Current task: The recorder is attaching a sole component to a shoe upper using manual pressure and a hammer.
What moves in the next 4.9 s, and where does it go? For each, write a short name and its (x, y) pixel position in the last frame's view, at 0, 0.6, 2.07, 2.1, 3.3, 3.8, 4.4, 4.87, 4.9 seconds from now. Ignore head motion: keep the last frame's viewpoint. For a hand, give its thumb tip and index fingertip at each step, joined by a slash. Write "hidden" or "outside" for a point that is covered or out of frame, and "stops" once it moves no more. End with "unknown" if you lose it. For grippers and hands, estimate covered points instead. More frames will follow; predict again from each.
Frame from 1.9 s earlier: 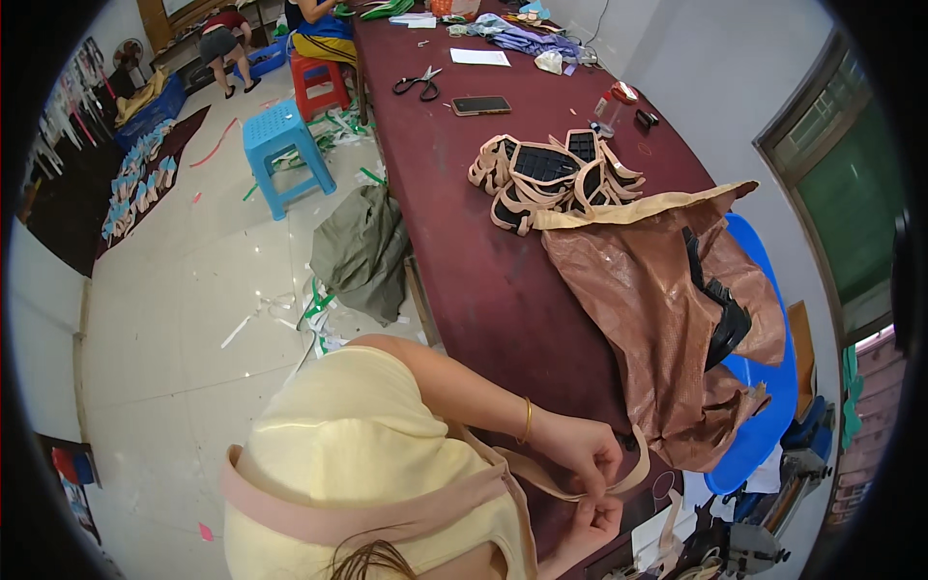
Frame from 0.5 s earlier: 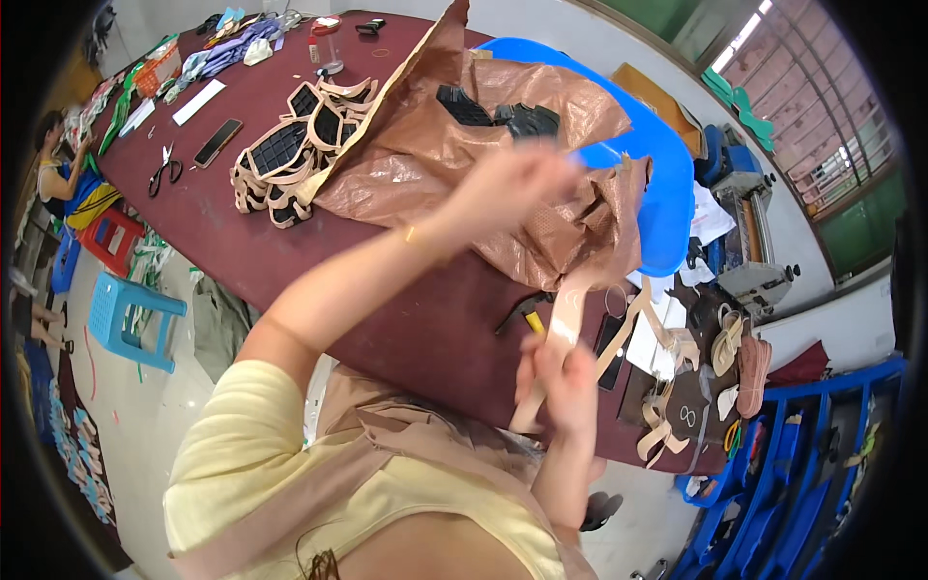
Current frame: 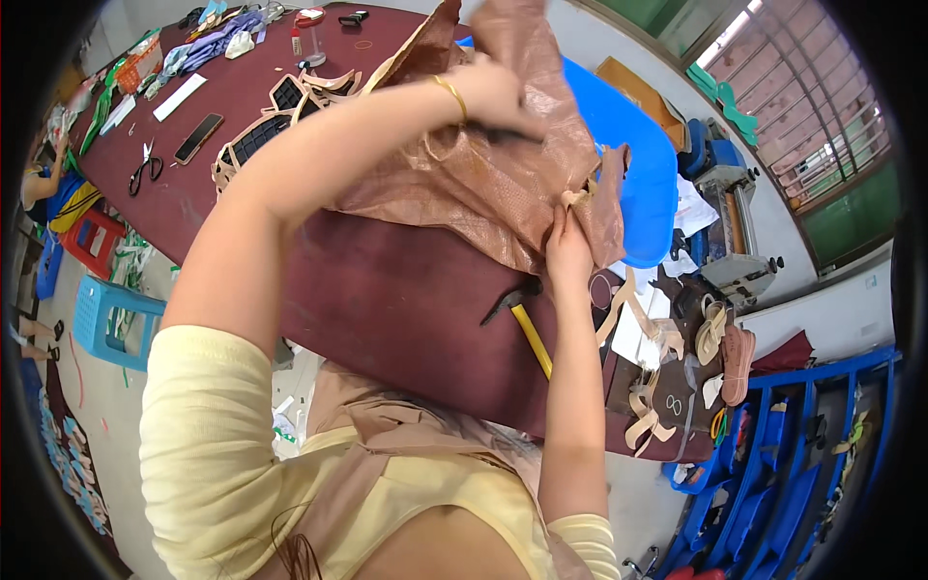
black plastic sole block: hidden (422, 285) (402, 287) (403, 291) (526, 375) (501, 321) (503, 322) (499, 340) (499, 342)
black plastic sole block: hidden (405, 282) (328, 280) stops
beige leather strip: (576, 199) (447, 271) (543, 428) (539, 426) (437, 342) (472, 366) (485, 362) (490, 379) (490, 381)
brown woven sack: (478, 167) (465, 180) stops
left hand: (520, 117)/(511, 87) (420, 281)/(407, 243) (392, 283)/(390, 274) (399, 296)/(399, 284) (476, 337)/(483, 323) (496, 305)/(509, 302) (495, 313)/(511, 307) (490, 334)/(508, 327) (491, 335)/(509, 327)
right hand: (554, 209)/(561, 198) (431, 297)/(457, 303) (559, 384)/(552, 387) (570, 379)/(562, 381) (429, 351)/(444, 329) (510, 374)/(526, 371) (519, 365)/(536, 368) (526, 365)/(533, 360) (527, 365)/(533, 360)

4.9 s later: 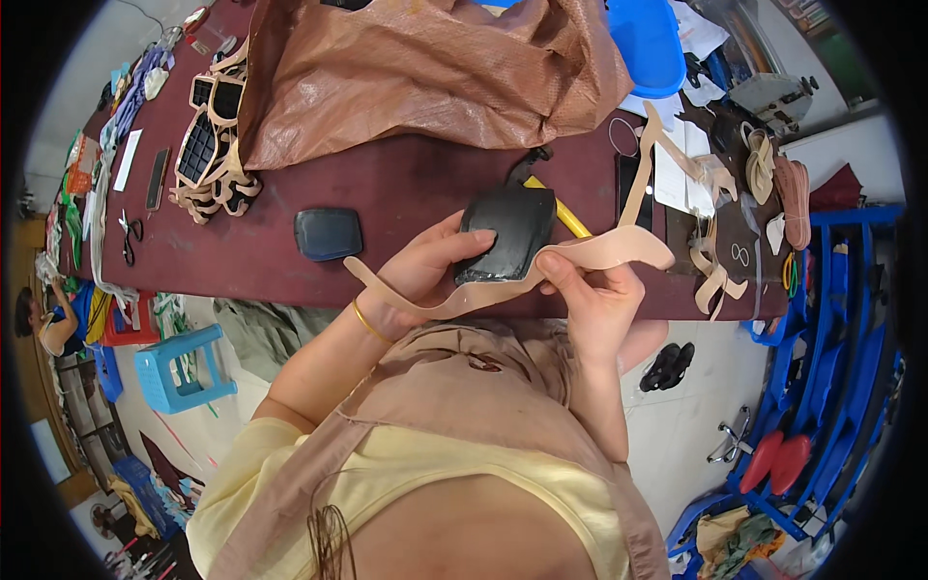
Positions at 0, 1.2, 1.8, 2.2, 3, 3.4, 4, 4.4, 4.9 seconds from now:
black plastic sole block: (506, 235) (522, 287) (617, 210) (594, 211) (558, 260) (561, 273) (551, 277) (544, 276) (600, 259)
beige leather strip: (508, 287) (518, 363) (568, 277) (549, 252) (521, 270) (517, 283) (536, 313) (531, 323) (587, 316)
left hand: (489, 232)/(515, 212) (497, 304)/(526, 239) (539, 232)/(504, 121) (495, 209)/(506, 187) (552, 176)/(560, 167) (550, 211)/(563, 197) (554, 215)/(569, 232) (567, 191)/(566, 203) (560, 214)/(592, 191)
right hand: (546, 255)/(554, 247) (605, 251)/(600, 238) (651, 209)/(666, 164) (634, 197)/(621, 173) (574, 250)/(584, 193) (571, 283)/(589, 200) (583, 209)/(570, 190) (594, 204)/(555, 200) (665, 223)/(638, 200)

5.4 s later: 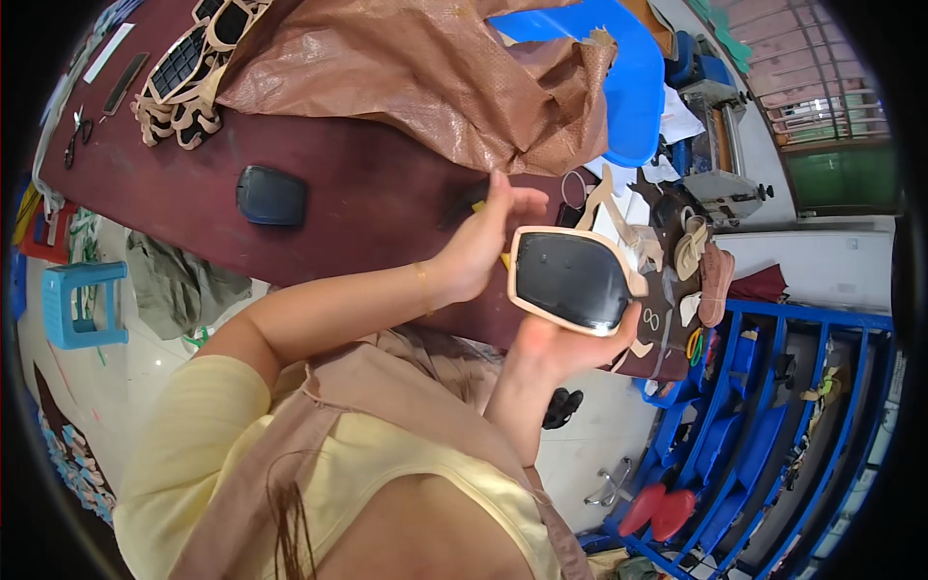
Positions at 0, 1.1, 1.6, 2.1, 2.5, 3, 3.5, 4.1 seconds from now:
black plastic sole block: (571, 280) (459, 232) (476, 234) (462, 228) (482, 229) (518, 233) (462, 258) (442, 290)
beige leather strip: (519, 283) (458, 155) (515, 179) (504, 192) (524, 204) (531, 176) (477, 197) (463, 233)
left hand: (503, 182)/(543, 208) (440, 122)/(511, 192) (482, 145)/(530, 189) (438, 142)/(499, 191) (452, 165)/(467, 186) (467, 278)/(458, 296) (454, 208)/(472, 193) (461, 252)/(468, 246)
right hand: (634, 315)/(618, 264) (505, 282)/(479, 276) (470, 279)/(450, 304) (473, 255)/(478, 242) (480, 261)/(489, 253) (517, 257)/(515, 238) (499, 266)/(453, 258) (488, 250)/(477, 263)

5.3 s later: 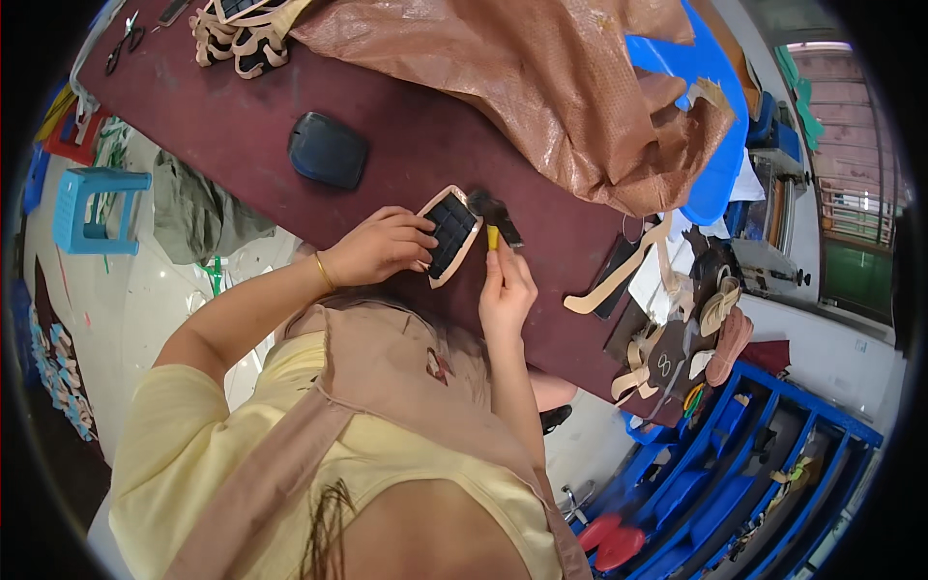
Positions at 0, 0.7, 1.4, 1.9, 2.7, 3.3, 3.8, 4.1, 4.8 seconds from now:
black plastic sole block: (448, 235) (449, 231) (447, 238) (454, 288) outside hidden hidden hidden hidden
black plastic sole block: (328, 149) (328, 149) (328, 149) (328, 149) (328, 149) (350, 155) (419, 182) stops
beige leather strip: (455, 193) (467, 193) (452, 217) (363, 100) outside hidden hidden hidden hidden
beige leather strip: (624, 270) (624, 270) (624, 270) (624, 270) (624, 270) (624, 270) (618, 270) (505, 303) (575, 304)
yellow-handled hammer: (493, 239) (479, 279) (526, 237) (547, 241) stops
left hand: (420, 270)/(425, 260) (413, 271)/(428, 259) (442, 259)/(441, 252) (468, 256)/(456, 266) outside (333, 197)/(374, 123) (463, 236)/(485, 209) (529, 254)/(539, 264) (542, 321)/(569, 293)
right hand: (499, 255)/(501, 244) (485, 301)/(487, 285) (519, 258)/(533, 236) (485, 246)/(472, 267) (457, 253)/(459, 256) (490, 264)/(491, 265) (598, 274)/(604, 275) (490, 324)/(494, 317) (558, 309)/(550, 306)

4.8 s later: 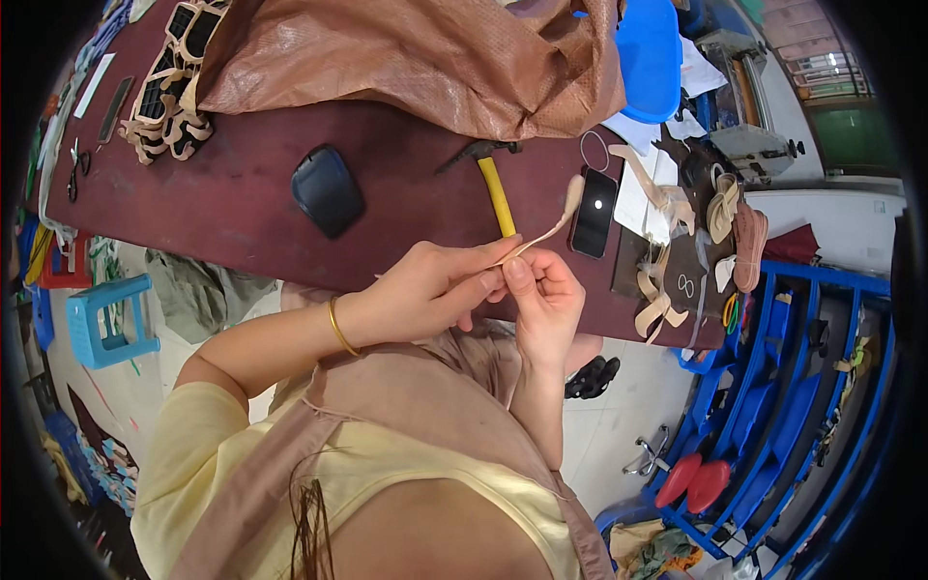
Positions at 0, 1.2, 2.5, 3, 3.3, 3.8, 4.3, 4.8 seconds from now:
black plastic sole block: (329, 190) (329, 190) (329, 190) (329, 190) (329, 190) (329, 190) (390, 195) (469, 205)
beige leather strip: (519, 249) (506, 247) (507, 272) (466, 221) (288, 169) (440, 245) (250, 270) (437, 271)
translucent backing strip: hidden hidden hidden (480, 204) (615, 277) (625, 268) (636, 258) (636, 258)
left hand: (497, 279)/(521, 242) (485, 275)/(511, 250) (491, 278)/(500, 272) (285, 189)/(302, 176) (271, 174)/(297, 146) (321, 199)/(330, 199) (480, 249)/(479, 225) (442, 198)/(450, 192)
right hand: (515, 262)/(508, 262) (509, 272)/(513, 268) (509, 284)/(520, 283) (637, 282)/(629, 277) (626, 235)/(623, 239) (578, 253)/(559, 220) (451, 381)/(428, 324) (494, 287)/(511, 273)

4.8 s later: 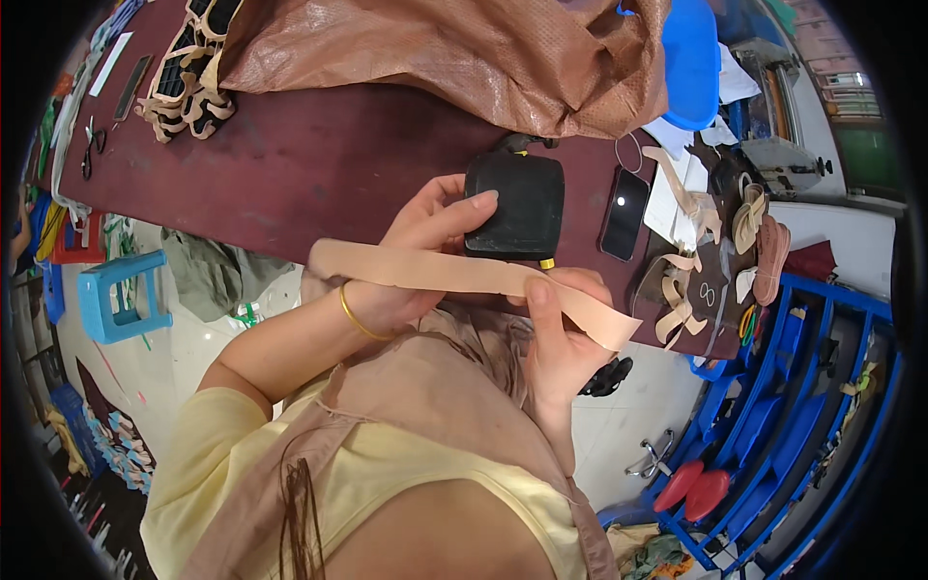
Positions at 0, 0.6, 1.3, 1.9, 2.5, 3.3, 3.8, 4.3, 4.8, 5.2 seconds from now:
black plastic sole block: (515, 206) (514, 213) (520, 268) (533, 296) (543, 290) (531, 276) (543, 298) (588, 219) (607, 231) (575, 258)
beige leather strip: (478, 274) (485, 274) (512, 333) (501, 374) (516, 351) (517, 341) (509, 370) (557, 277) (563, 284) (511, 287)
left hand: (482, 194)/(487, 187) (483, 209)/(489, 198) (484, 272)/(503, 224) (468, 313)/(503, 233) (460, 303)/(489, 242) (461, 295)/(492, 214) (462, 311)/(503, 229) (510, 264)/(534, 171) (513, 283)/(525, 243) (523, 153)/(547, 150)
right hand: (530, 289)/(548, 276) (540, 275)/(560, 269) (566, 283)/(576, 275) (573, 300)/(596, 284) (600, 317)/(588, 289) (636, 311)/(608, 273) (606, 302)/(618, 287) (621, 264)/(622, 216) (626, 238)/(639, 201) (581, 260)/(601, 206)

